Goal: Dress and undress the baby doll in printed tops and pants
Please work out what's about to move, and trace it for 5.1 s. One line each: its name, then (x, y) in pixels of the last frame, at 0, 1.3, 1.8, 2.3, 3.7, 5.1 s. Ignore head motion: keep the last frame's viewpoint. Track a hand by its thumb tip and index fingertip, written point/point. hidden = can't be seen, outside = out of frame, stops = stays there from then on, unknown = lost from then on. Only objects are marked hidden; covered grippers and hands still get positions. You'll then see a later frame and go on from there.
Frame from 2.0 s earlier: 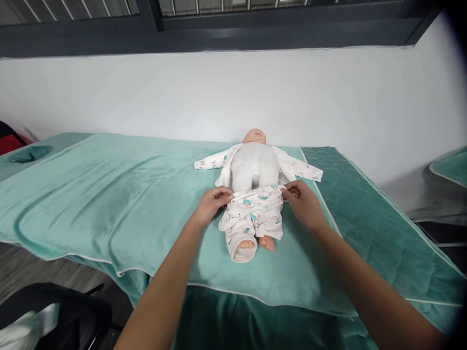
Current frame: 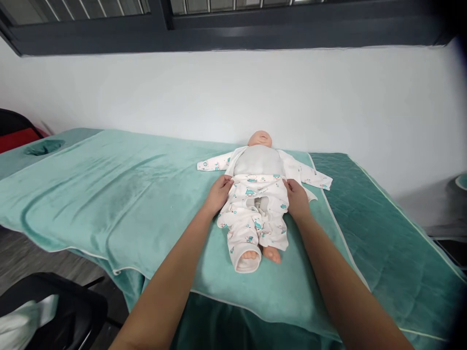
left hand: (234, 181)/(234, 183) (234, 190)/(233, 186) (232, 184)/(232, 182) (232, 184)/(234, 182) (235, 183)/(234, 180) (250, 168)/(250, 174)
right hand: (282, 178)/(282, 189) (277, 192)/(275, 187) (279, 189)/(279, 185) (280, 188)/(279, 184) (277, 187)/(278, 185) (277, 171)/(278, 178)

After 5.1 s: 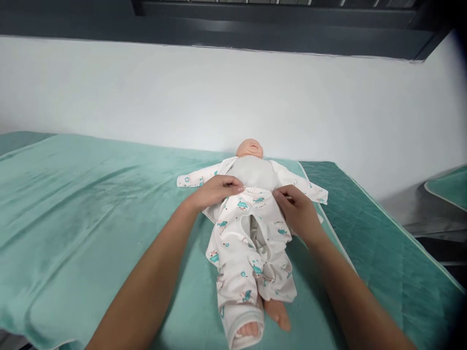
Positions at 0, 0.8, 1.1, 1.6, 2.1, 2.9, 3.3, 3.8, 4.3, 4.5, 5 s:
left hand: (245, 190)/(243, 195) (244, 193)/(241, 196) (241, 186)/(240, 188) (235, 174)/(233, 180) (235, 182)/(232, 183) (224, 198)/(226, 194) (225, 189)/(222, 183) (227, 205)/(232, 199) (228, 204)/(236, 194) (226, 204)/(233, 199) (236, 200)/(241, 190)
right hand: (276, 191)/(277, 198) (273, 195)/(275, 198) (274, 194)/(275, 197) (280, 181)/(278, 187) (281, 177)/(279, 188) (282, 194)/(280, 195) (282, 188)/(285, 190) (276, 206)/(276, 198) (276, 205)/(274, 200) (277, 204)/(272, 198) (274, 201)/(268, 190)

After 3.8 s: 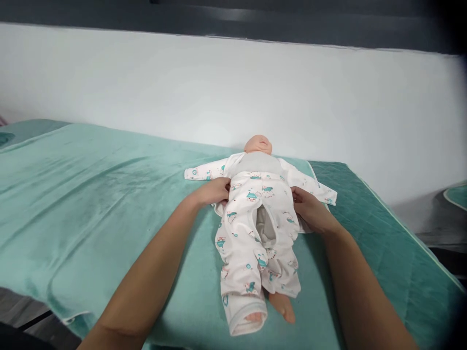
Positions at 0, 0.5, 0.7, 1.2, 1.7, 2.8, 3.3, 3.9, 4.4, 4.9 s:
left hand: (232, 200)/(237, 194) (233, 199)/(241, 189) (232, 199)/(238, 194) (242, 195)/(247, 186) (249, 189)/(250, 181) (241, 188)/(243, 178) (244, 183)/(245, 176) (222, 175)/(219, 179) (226, 165)/(225, 174) (200, 176)/(199, 169)
right hand: (282, 204)/(282, 196) (282, 203)/(279, 198) (282, 202)/(278, 196) (280, 198)/(275, 188) (277, 195)/(273, 188) (280, 195)/(277, 190) (285, 195)/(281, 192) (284, 196)/(282, 193) (282, 196)/(281, 194) (281, 196)/(279, 192)

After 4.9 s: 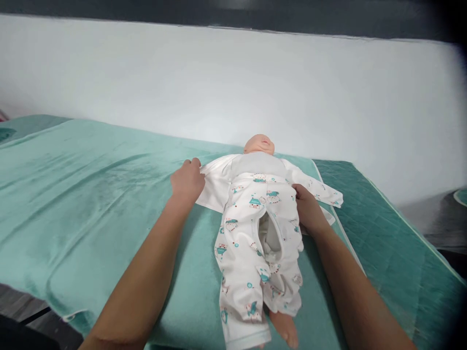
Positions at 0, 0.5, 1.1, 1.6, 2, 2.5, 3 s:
white printed baby pants: (259, 247) (260, 247) (259, 248) (260, 245) (260, 243) (260, 242) (260, 230)
left hand: (201, 174)/(201, 167) (238, 173)/(243, 170) (248, 180)/(246, 176) (246, 165)/(243, 168) (251, 165)/(249, 168) (250, 165)/(249, 168) (248, 156)/(247, 158)
right hand: (285, 195)/(283, 192) (292, 188)/(293, 184) (290, 184)/(285, 180) (284, 178)/(274, 181) (281, 181)/(282, 179) (278, 178)/(285, 183) (277, 165)/(280, 170)

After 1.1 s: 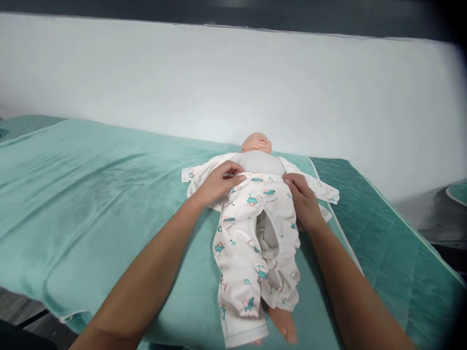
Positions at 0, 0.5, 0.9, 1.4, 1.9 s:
white printed baby pants: (257, 245) (258, 242) (258, 240) (258, 239) (258, 227)
left hand: (245, 178)/(243, 174) (243, 163)/(240, 166) (248, 163)/(246, 166) (248, 162)/(247, 166) (246, 154)/(244, 156)
right hand: (287, 181)/(282, 178) (280, 175)/(271, 178) (278, 178)/(279, 176) (275, 175)/(282, 180) (275, 163)/(277, 167)

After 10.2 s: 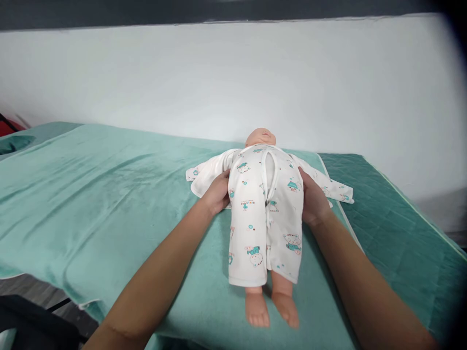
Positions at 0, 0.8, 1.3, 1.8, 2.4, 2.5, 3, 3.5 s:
white printed baby pants: (265, 208) (265, 213) (266, 218) (265, 221) (269, 222) (269, 223) (268, 231) (266, 234)
baby doll: (264, 180) (265, 194) stops
left hand: (243, 180)/(245, 169) (223, 234)/(226, 222) (239, 291)/(243, 288) (241, 321)/(246, 320) (293, 300)/(292, 289) (288, 297)/(291, 290) (285, 337)/(294, 322) (234, 326)/(255, 310)
right hand: (296, 167)/(279, 167) (303, 225)/(312, 198) (298, 297)/(300, 278) (302, 291)/(296, 280) (327, 326)/(317, 316) (326, 326)/(315, 314) (323, 344)/(313, 333) (314, 270)/(308, 254)

